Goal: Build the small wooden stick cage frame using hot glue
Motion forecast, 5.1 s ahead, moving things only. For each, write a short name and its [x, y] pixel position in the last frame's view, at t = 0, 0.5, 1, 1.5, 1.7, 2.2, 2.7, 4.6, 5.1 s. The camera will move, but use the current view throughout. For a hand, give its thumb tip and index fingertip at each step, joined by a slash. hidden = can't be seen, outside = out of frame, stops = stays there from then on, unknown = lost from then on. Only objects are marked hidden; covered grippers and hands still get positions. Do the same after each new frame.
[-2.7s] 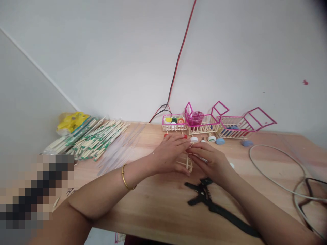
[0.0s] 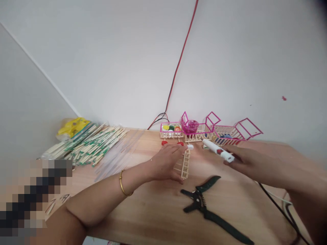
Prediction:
white hot glue gun: [219, 151] [213, 153] [214, 157] [212, 156] [212, 156] [217, 155] [214, 167] [215, 168] [214, 159]
left hand: [184, 184]/[190, 149] [184, 173]/[188, 139] [183, 177]/[189, 144] [182, 178]/[188, 143] [182, 178]/[188, 144] [181, 177]/[187, 144] [183, 181]/[190, 149] [182, 182]/[190, 147] [181, 183]/[188, 147]
right hand: [225, 158]/[220, 156] [205, 162]/[209, 164] [207, 164]/[209, 164] [205, 163]/[207, 163] [206, 164]/[207, 163] [210, 163]/[210, 161] [208, 175]/[205, 174] [210, 175]/[213, 175] [206, 166]/[209, 168]

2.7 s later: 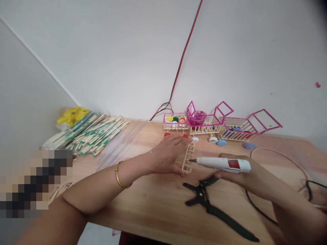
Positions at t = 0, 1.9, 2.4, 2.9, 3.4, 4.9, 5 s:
white hot glue gun: [223, 164] [234, 169] [238, 157] [256, 158] hidden [243, 177] [254, 191]
left hand: [186, 176]/[195, 142] [185, 177]/[196, 140] [184, 178]/[193, 140] [186, 178]/[195, 139] [188, 178]/[196, 140] [172, 171]/[188, 137] [173, 172]/[188, 138]
right hand: [214, 171]/[211, 169] [216, 171]/[220, 171] [213, 161]/[215, 162] [218, 160]/[220, 161] [222, 158]/[222, 159] [241, 172]/[235, 161] [234, 161]/[235, 155]

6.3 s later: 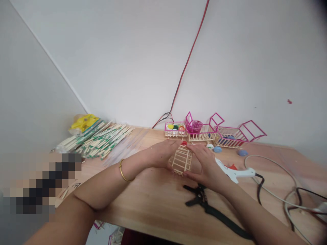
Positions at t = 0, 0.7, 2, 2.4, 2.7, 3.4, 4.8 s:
long wooden stick: [144, 169] [144, 169] [144, 169] hidden hidden hidden [155, 152]
short wooden stick: hidden hidden [173, 137] [182, 146] [183, 149] hidden [159, 145]
right hand: [185, 171]/[186, 147] [193, 165]/[196, 144] [197, 163]/[196, 147] [197, 163]/[196, 148] [197, 163]/[196, 148] [198, 163]/[195, 150] [202, 160]/[200, 150]

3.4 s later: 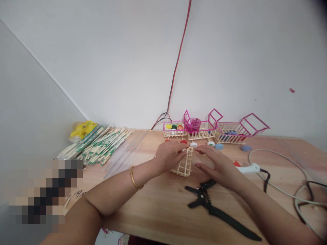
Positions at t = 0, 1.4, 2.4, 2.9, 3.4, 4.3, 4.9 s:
long wooden stick: hidden [151, 155] [165, 194] [187, 170] [200, 155] [187, 149] [189, 148]
short wooden stick: hidden [156, 147] [179, 174] [200, 157] [205, 150] [194, 180] [194, 180]
left hand: [186, 153]/[188, 147] [165, 143]/[163, 144] [197, 167]/[191, 169] [196, 169]/[193, 175] [183, 158]/[183, 160] [178, 147]/[180, 150] [178, 146]/[181, 150]
right hand: [198, 163]/[195, 149] [202, 160]/[199, 149] [192, 159]/[191, 162] [213, 146]/[213, 149] unknown

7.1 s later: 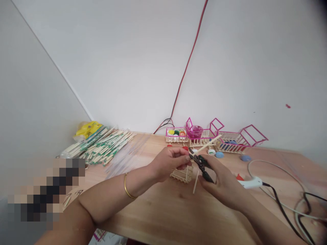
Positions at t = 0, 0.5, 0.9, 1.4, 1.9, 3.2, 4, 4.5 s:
black cutting pliers: [203, 167] [202, 171] [200, 182] [202, 188] [214, 208] [210, 212] stops
long wooden stick: [197, 152] [200, 158] [197, 175] [193, 182] [158, 151] hidden hidden hidden
left hand: [195, 157]/[191, 160] [199, 163]/[189, 160] [197, 192]/[214, 163] [200, 202]/[216, 181] [157, 156]/[168, 147] [184, 177]/[188, 150] [185, 181]/[189, 150] [183, 180]/[190, 150]
right hand: [202, 177]/[195, 158] [203, 180]/[196, 164] [206, 194]/[193, 175] [208, 198]/[195, 182] [225, 221]/[213, 204] [185, 161]/[179, 160] [186, 158]/[180, 157] [206, 150]/[203, 151]

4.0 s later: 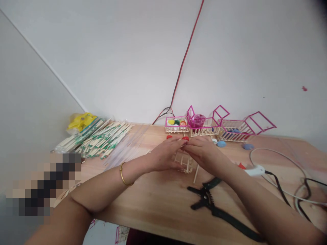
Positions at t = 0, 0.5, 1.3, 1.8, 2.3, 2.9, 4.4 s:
white hot glue gun: [249, 171] [249, 171] [249, 171] [249, 171] [249, 171] [249, 171] [215, 151]
short wooden stick: [196, 174] [196, 174] [201, 169] [198, 168] [182, 146] [180, 145] [171, 138]
short cut wooden stick piece: hidden hidden hidden [156, 152] [184, 142] [182, 142] [150, 146]
left hand: [185, 172]/[190, 141] [183, 171]/[191, 140] [186, 173]/[195, 140] [156, 160]/[159, 147] [181, 154]/[178, 152] [179, 152]/[180, 146] [173, 144]/[172, 136]
right hand: [187, 149]/[180, 149] [209, 140]/[205, 142] [208, 165]/[207, 169] [194, 161]/[194, 163] [186, 155]/[181, 152] [227, 158]/[218, 151] [206, 157]/[212, 157]

